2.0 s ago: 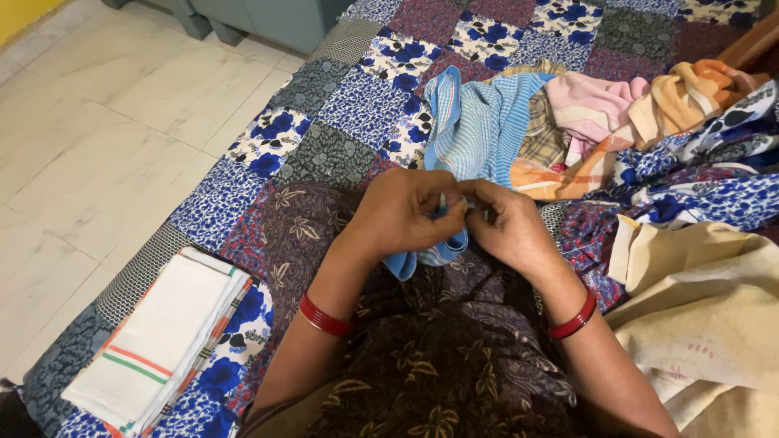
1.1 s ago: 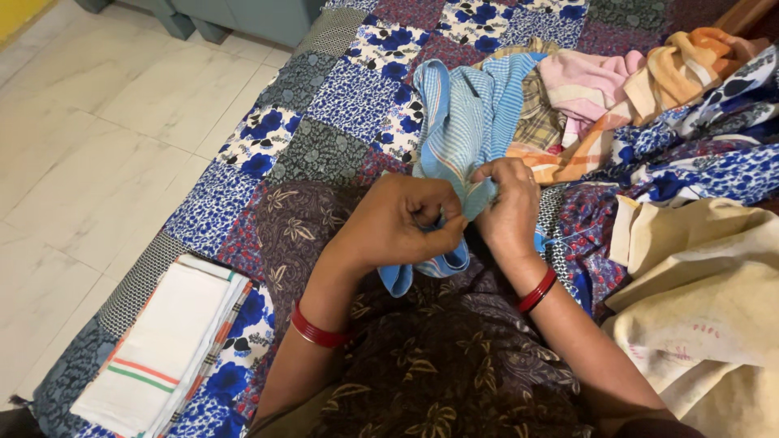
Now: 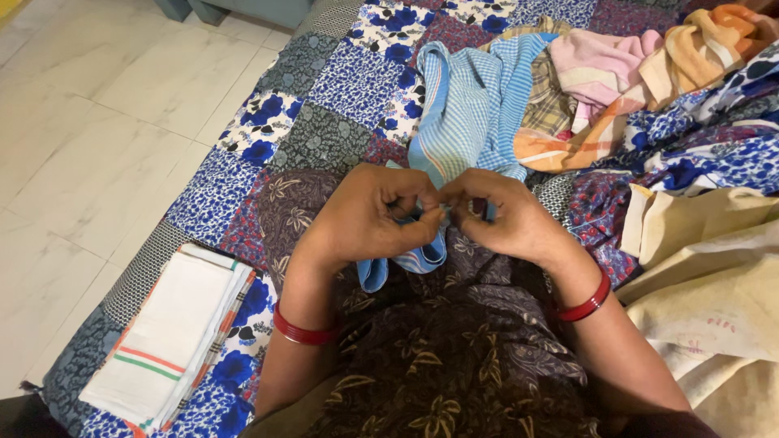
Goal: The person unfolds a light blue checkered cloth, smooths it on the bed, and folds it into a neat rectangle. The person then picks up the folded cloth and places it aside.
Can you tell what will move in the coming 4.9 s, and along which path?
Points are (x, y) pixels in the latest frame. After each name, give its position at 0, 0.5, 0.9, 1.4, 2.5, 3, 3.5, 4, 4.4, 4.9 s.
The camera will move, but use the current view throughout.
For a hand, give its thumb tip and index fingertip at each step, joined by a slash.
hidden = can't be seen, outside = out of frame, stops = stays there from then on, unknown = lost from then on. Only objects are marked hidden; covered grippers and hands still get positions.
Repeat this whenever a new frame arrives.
light blue checkered cloth: (460, 136) (463, 143) (467, 138) (455, 150) (447, 140) (449, 139) (445, 118) (440, 80) (443, 69) (458, 80)
left hand: (438, 223)/(427, 223) (435, 230)/(424, 227) (444, 241)/(430, 236) (420, 201)/(409, 203) (373, 152)/(366, 157) (382, 117)/(368, 124) (384, 107)/(366, 116) (412, 74)/(405, 50) (443, 112)/(440, 113) (425, 107)/(425, 94)
right hand: (463, 219)/(438, 200) (477, 175)/(470, 168) (433, 212)/(408, 197) (482, 156)/(473, 147) (459, 180)/(466, 173) (519, 111)/(516, 100) (485, 136)/(480, 123) (456, 119)/(457, 112) (462, 128)/(462, 120) (460, 222)/(470, 202)

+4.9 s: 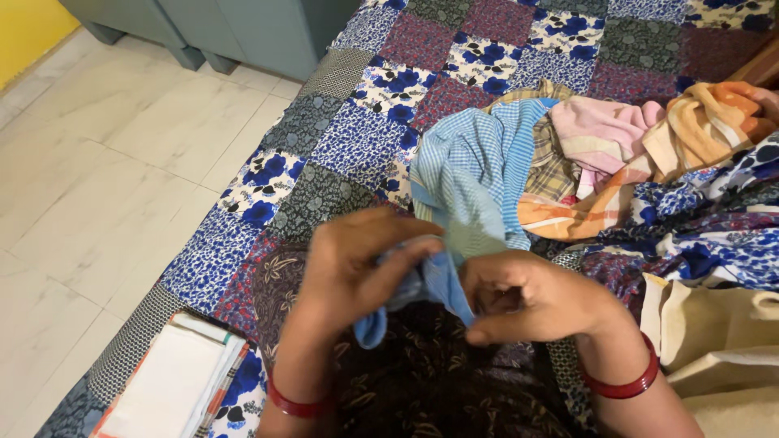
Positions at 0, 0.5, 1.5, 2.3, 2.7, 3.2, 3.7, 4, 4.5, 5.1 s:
light blue checkered cloth: (469, 201) (462, 219) (545, 198) (536, 224) (523, 223) (524, 225) (530, 233) (521, 255) (520, 255) (530, 245)
left hand: (434, 245)/(435, 231) (363, 207)/(357, 189) (443, 249)/(437, 240) (453, 319)/(445, 304) (445, 333)/(442, 320) (445, 337)/(444, 323) (447, 302)/(445, 288) (434, 273)/(427, 259) (419, 258)/(413, 242) (439, 260)/(420, 255)
right hand: (472, 342)/(483, 318) (419, 302)/(428, 267) (468, 242)/(466, 219) (494, 272)/(482, 246) (513, 274)/(500, 232) (509, 280)/(491, 232) (549, 242)/(546, 226) (569, 243)/(568, 229) (595, 243)/(596, 234) (553, 257)/(556, 250)

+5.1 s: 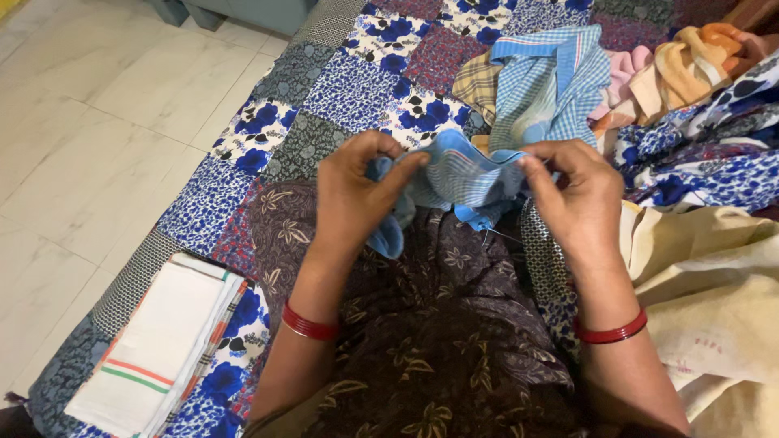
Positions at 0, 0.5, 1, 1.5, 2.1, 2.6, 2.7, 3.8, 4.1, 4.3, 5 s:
light blue checkered cloth: (505, 144) (529, 135) (527, 137) (504, 150) (508, 139) (510, 138) (511, 137) (490, 174) (489, 187) (514, 145) (506, 135)
left hand: (423, 157)/(405, 155) (479, 196)/(473, 166) (466, 186)/(466, 171) (449, 185)/(448, 172) (437, 173)/(433, 161) (438, 175)/(434, 162) (438, 180)/(437, 167) (433, 177)/(389, 176) (456, 193)/(441, 157) (481, 205)/(480, 169) (470, 200)/(456, 200)
right hand: (526, 160)/(530, 153) (491, 177)/(490, 168) (494, 188)/(487, 164) (526, 161)/(533, 132) (507, 166)/(508, 159) (490, 171)/(500, 156) (490, 170)/(503, 158) (540, 161)/(548, 156) (514, 177)/(522, 171) (492, 188)/(496, 176) (488, 190)/(484, 172)

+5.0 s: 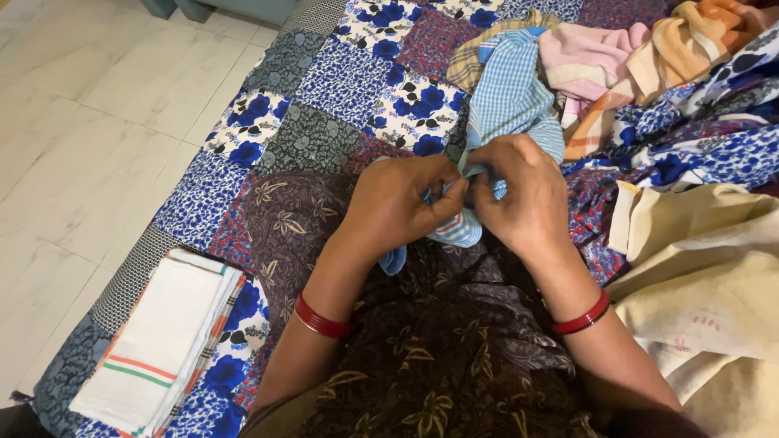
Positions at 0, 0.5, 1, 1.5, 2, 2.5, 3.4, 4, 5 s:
light blue checkered cloth: (499, 122) (490, 148) (492, 152) (492, 153) (480, 176) (468, 175) (489, 148) (430, 100) (394, 64)
left hand: (464, 189)/(450, 189) (461, 219)/(452, 210) (481, 272)/(471, 264) (469, 262)/(471, 249) (427, 182)/(419, 178) (422, 164)/(415, 164) (465, 219)/(458, 202) (405, 14)/(388, 5) outside
right hand: (483, 178)/(478, 160) (527, 176)/(511, 167) (496, 202)/(466, 177) (503, 198)/(485, 188) (543, 155)/(536, 147) (519, 164)/(516, 153) (469, 216)/(468, 193) (494, 96)/(498, 76) (497, 119)/(511, 115)

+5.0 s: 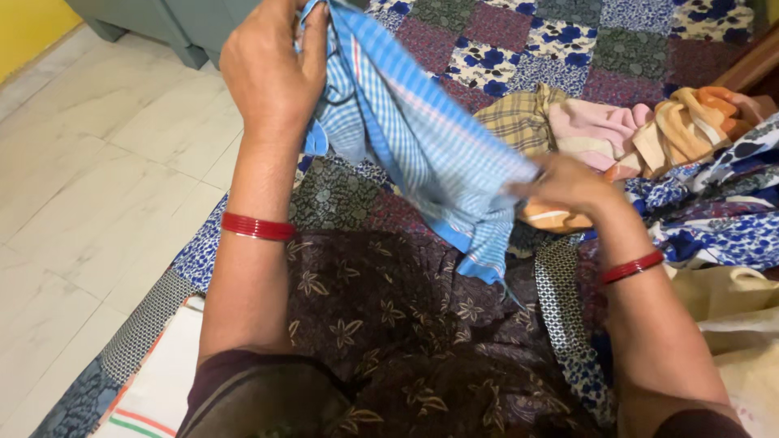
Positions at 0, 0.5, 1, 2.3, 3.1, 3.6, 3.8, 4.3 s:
light blue checkered cloth: (420, 140) (431, 158) (426, 151) (404, 177) (403, 171) stops
left hand: (316, 12)/(304, 13) (351, 13)/(325, 26) unknown
right hand: (513, 187)/(526, 183) (452, 239)/(459, 218) (411, 218)/(439, 194) (431, 247)/(417, 223) (429, 238)/(423, 227) (417, 232)/(415, 223) (419, 225)/(417, 213) (431, 216)/(429, 208)

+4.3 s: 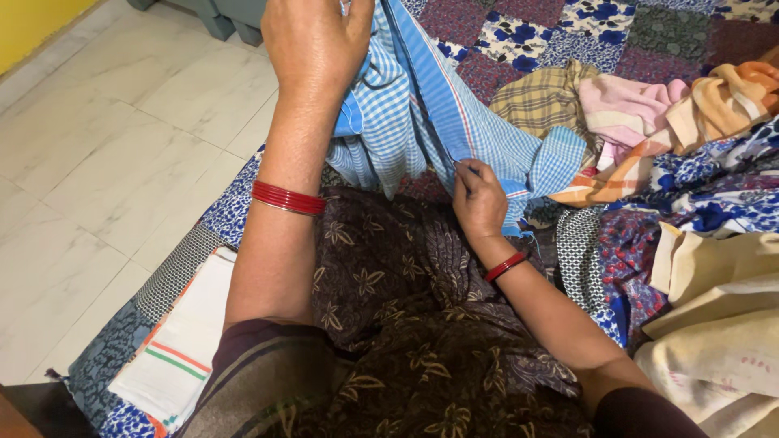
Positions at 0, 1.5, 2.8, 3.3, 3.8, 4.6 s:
light blue checkered cloth: (438, 119) (492, 116) (489, 170) (491, 145) (433, 113) (457, 107)
left hand: outside/(342, 4) (346, 41)/(339, 35) (502, 117)/(505, 111) (493, 71)/(481, 66) (403, 6)/(397, 12) outside
right hand: (460, 175)/(459, 166) (695, 90)/(689, 81) (522, 102)/(525, 96) (547, 128)/(555, 105) (458, 213)/(469, 201) (479, 135)/(467, 152)

